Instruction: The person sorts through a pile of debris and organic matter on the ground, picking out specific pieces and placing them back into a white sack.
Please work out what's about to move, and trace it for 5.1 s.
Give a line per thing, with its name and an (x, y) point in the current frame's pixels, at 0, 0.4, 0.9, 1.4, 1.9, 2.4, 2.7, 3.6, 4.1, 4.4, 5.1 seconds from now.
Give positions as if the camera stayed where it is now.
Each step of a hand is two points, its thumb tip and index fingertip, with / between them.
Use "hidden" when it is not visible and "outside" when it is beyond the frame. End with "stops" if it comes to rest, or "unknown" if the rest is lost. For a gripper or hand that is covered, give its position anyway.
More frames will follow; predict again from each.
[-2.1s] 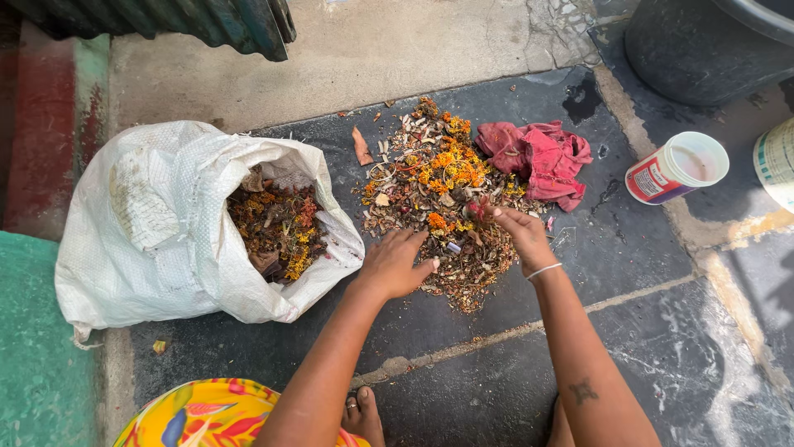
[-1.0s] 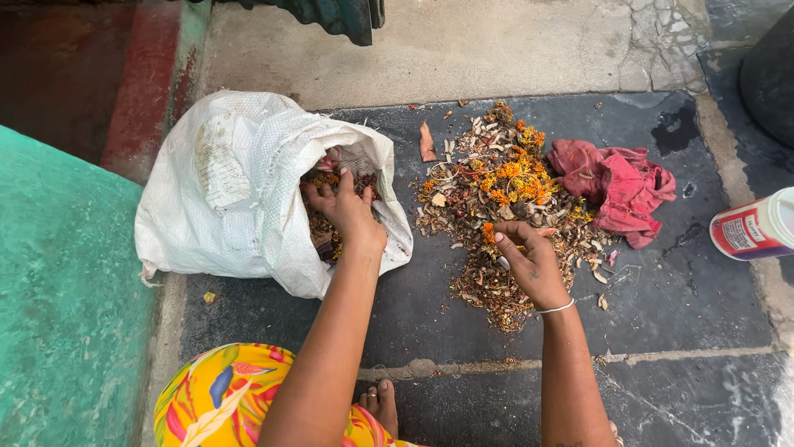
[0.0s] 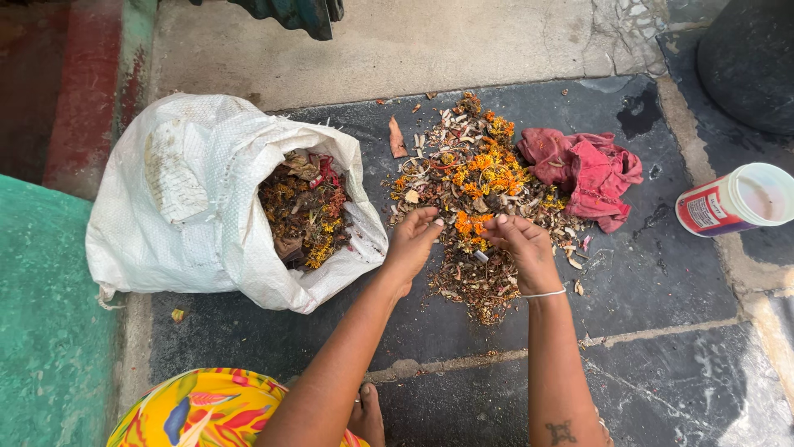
orange marigold sprig: (471, 223) (445, 231) (311, 202) stops
yellow dried flower clump: hidden hidden (468, 239) (471, 236) (464, 240) (446, 236) (285, 183) (271, 192) (271, 192) (271, 192) hidden
long tan dry leaf: (517, 223) (517, 223) (517, 223) (517, 223) (517, 223) (517, 223) (517, 223) (527, 218) (522, 224) (480, 237) (278, 191)
left hand: (442, 222)/(437, 210) (441, 229)/(441, 219) (390, 197)/(338, 177) (427, 218)/(410, 200) (457, 240)/(464, 224) (461, 249)/(461, 223) (313, 180)/(287, 182) (427, 209)/(423, 199) (439, 213)/(436, 204) (465, 242)/(462, 233) (279, 205)/(288, 200)
right hand: (503, 219)/(492, 223) (456, 246)/(451, 245) (495, 242)/(496, 235) (479, 243)/(479, 238) (486, 230)/(479, 232) (462, 247)/(463, 238) (479, 233)/(478, 225) (499, 254)/(501, 245) (536, 238)/(539, 232) (501, 248)/(497, 239) (510, 228)/(511, 221)

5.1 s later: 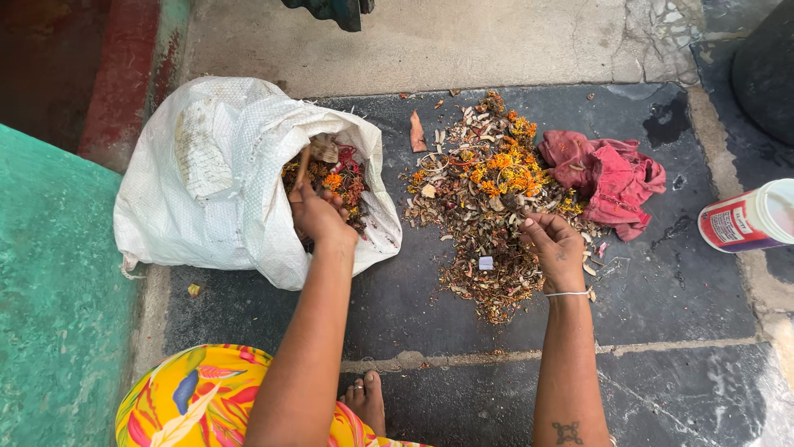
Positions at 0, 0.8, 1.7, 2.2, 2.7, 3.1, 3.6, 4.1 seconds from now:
white woven sack: (254, 184) (237, 192) (236, 177) (240, 164) (258, 181) (258, 181) (259, 184) (252, 184)
left hand: (302, 182)/(311, 178) (317, 199)/(320, 165) (199, 143)/(202, 101) (117, 122)/(105, 65) (275, 172)/(278, 110) (277, 192)/(293, 122) (293, 187)/(309, 135) (353, 190)/(364, 139)
right hand: (528, 223)/(529, 217) (452, 238)/(451, 237) (352, 198)/(357, 187) (367, 196)/(372, 181) (329, 213)/(360, 158) (288, 235)/(296, 195) (290, 226)/(286, 203) (410, 269)/(404, 254)

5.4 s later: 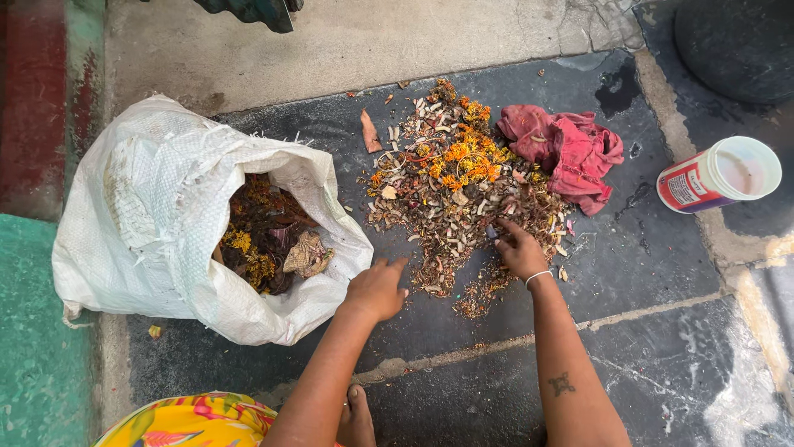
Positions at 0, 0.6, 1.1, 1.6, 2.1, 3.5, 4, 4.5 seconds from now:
left hand: (403, 296)/(401, 258) (411, 332)/(405, 288) (418, 328)/(413, 287) (430, 305)/(437, 279) (431, 268)/(433, 251) (435, 269)/(436, 256) (410, 252)/(426, 262) (415, 257)/(421, 271)
right hand: (497, 244)/(499, 220) (428, 297)/(416, 266) (497, 268)/(489, 263) (471, 275)/(472, 261) (463, 253)/(470, 244) (482, 254)/(486, 249) (426, 266)/(421, 250) (452, 266)/(454, 256)

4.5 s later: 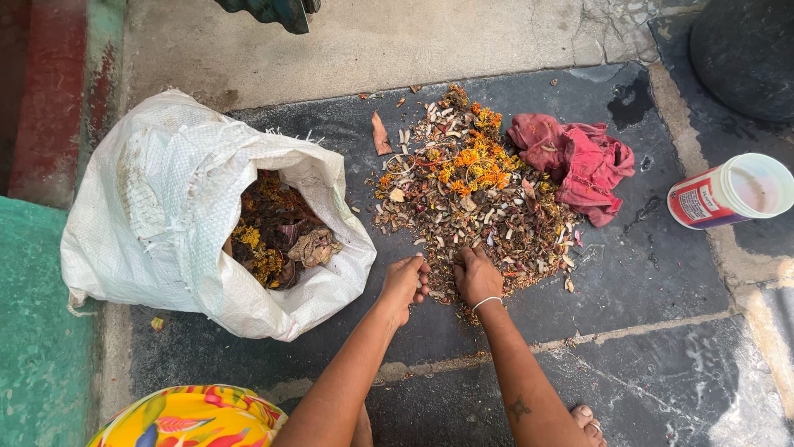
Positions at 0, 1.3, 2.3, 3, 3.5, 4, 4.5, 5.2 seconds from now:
right hand: (457, 268)/(459, 258) (461, 282)/(463, 270) (477, 254)/(483, 249) (478, 262)/(481, 259) (465, 262)/(463, 260) (487, 284)/(491, 273) (522, 265)/(522, 261) (515, 266)/(516, 266)

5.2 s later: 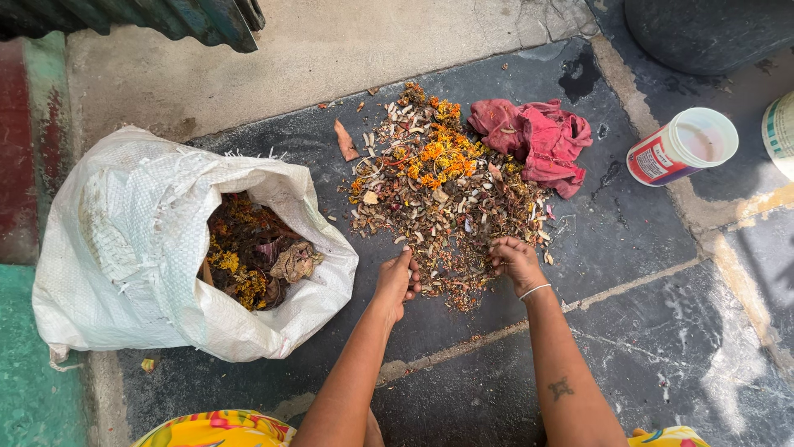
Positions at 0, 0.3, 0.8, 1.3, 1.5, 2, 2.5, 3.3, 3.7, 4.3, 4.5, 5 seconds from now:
handful of small dried bits: (409, 278) (411, 276) (415, 274) (272, 266) hidden hidden hidden hidden hidden hidden hidden hidden
left hand: (409, 249)/(415, 269) (410, 248)/(416, 268) (405, 253)/(422, 263) (267, 254)/(256, 261) (329, 239)/(313, 244) (394, 253)/(382, 243) (414, 226)/(413, 225) (402, 240)/(409, 249) (403, 244)/(410, 255) (406, 242)/(413, 251) stops
right hand: (494, 249)/(495, 249) (500, 252)/(501, 255) (431, 263)/(415, 250) (489, 235)/(484, 232) (488, 256)/(485, 252) (473, 270)/(475, 268) (474, 266)/(475, 263) (428, 250)/(424, 245) (464, 260)/(462, 246) (439, 283)/(440, 280) (480, 255)/(483, 253) (468, 264)/(474, 259)

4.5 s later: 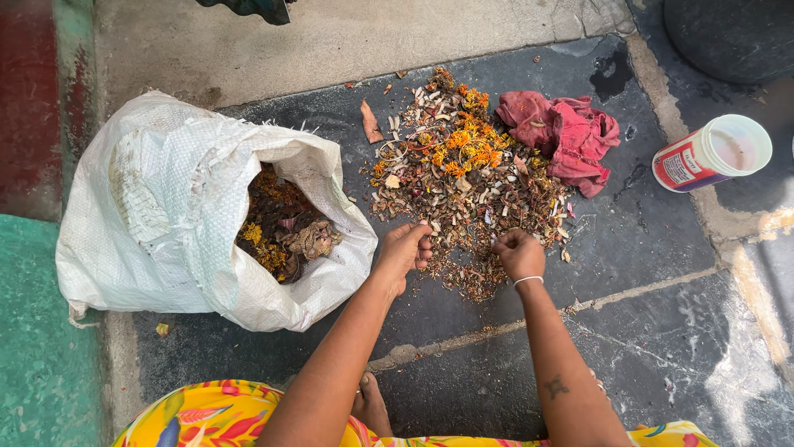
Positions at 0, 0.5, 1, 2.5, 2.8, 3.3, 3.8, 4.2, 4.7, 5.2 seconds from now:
left hand: (425, 225)/(431, 234) (431, 228)/(435, 233) (432, 227)/(436, 233) (416, 233)/(423, 241) (413, 236)/(423, 248) (410, 227)/(413, 245) (414, 228)/(416, 246) stops
right hand: (496, 245)/(499, 244) (482, 254)/(488, 249) (488, 254)/(494, 262) (457, 244)/(461, 239) (432, 243)/(425, 228) (503, 248)/(489, 245) (475, 251)/(474, 250) (472, 250)/(476, 246) (465, 245)/(470, 236) (462, 250)/(463, 248)

